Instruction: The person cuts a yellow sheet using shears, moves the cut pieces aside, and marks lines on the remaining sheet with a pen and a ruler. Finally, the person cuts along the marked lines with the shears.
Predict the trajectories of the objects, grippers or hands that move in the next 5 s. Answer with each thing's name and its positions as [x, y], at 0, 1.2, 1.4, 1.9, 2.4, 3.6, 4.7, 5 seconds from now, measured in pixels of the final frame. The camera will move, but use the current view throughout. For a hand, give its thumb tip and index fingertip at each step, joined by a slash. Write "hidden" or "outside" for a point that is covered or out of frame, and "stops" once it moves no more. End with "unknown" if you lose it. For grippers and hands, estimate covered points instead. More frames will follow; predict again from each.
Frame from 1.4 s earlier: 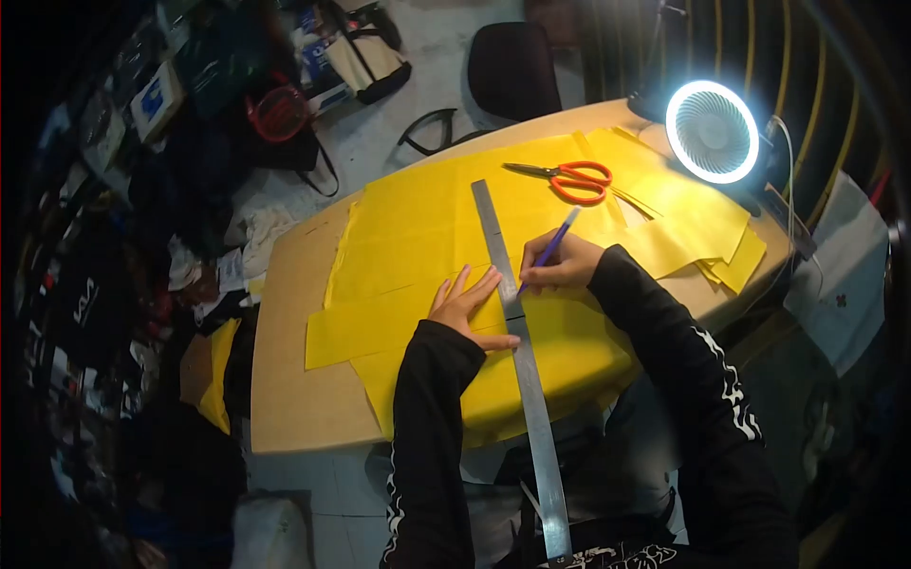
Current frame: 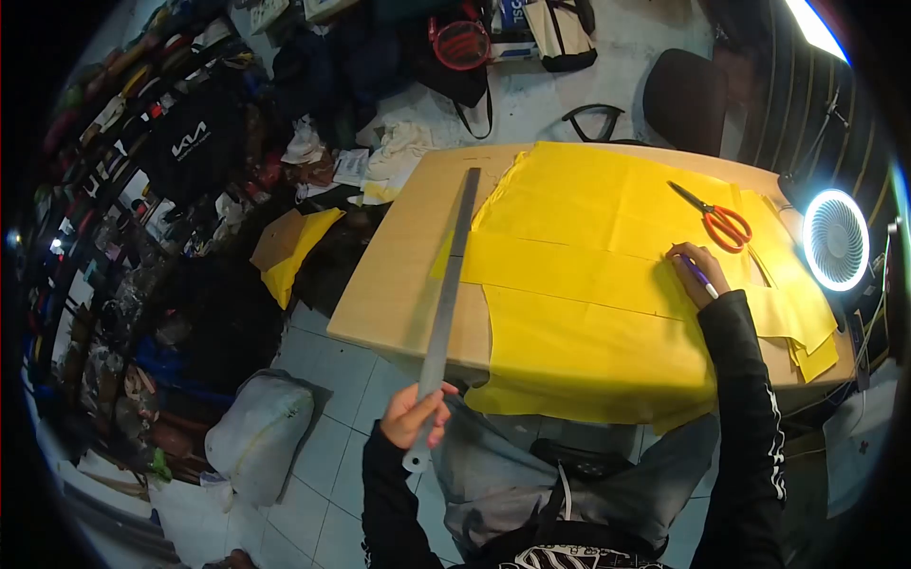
long steel ruler: [444, 316] [413, 298] stops
purple pen: [699, 276] [698, 270] [693, 255] [695, 276] stops
orange-handled shears: [713, 216] [713, 216] [713, 216] [712, 213] [745, 221] [674, 451] [668, 423] [668, 421]
long yellow sheet strip: [605, 280] [605, 280] [605, 280] [605, 280] [605, 280] [664, 336] [653, 339] [651, 339]
left hand: [437, 391]/[454, 392] [581, 443]/[581, 404] [614, 377]/[613, 344] [607, 287]/[573, 244] [612, 293]/[577, 245] [640, 372]/[636, 340] [639, 376]/[647, 369] [634, 376]/[647, 366]
right hand: [677, 260]/[673, 255] [709, 255]/[710, 245] [715, 260]/[721, 251] [721, 229]/[728, 225] [750, 238]/[759, 229] [677, 469]/[646, 471] [660, 437]/[648, 458] [662, 433]/[649, 457]

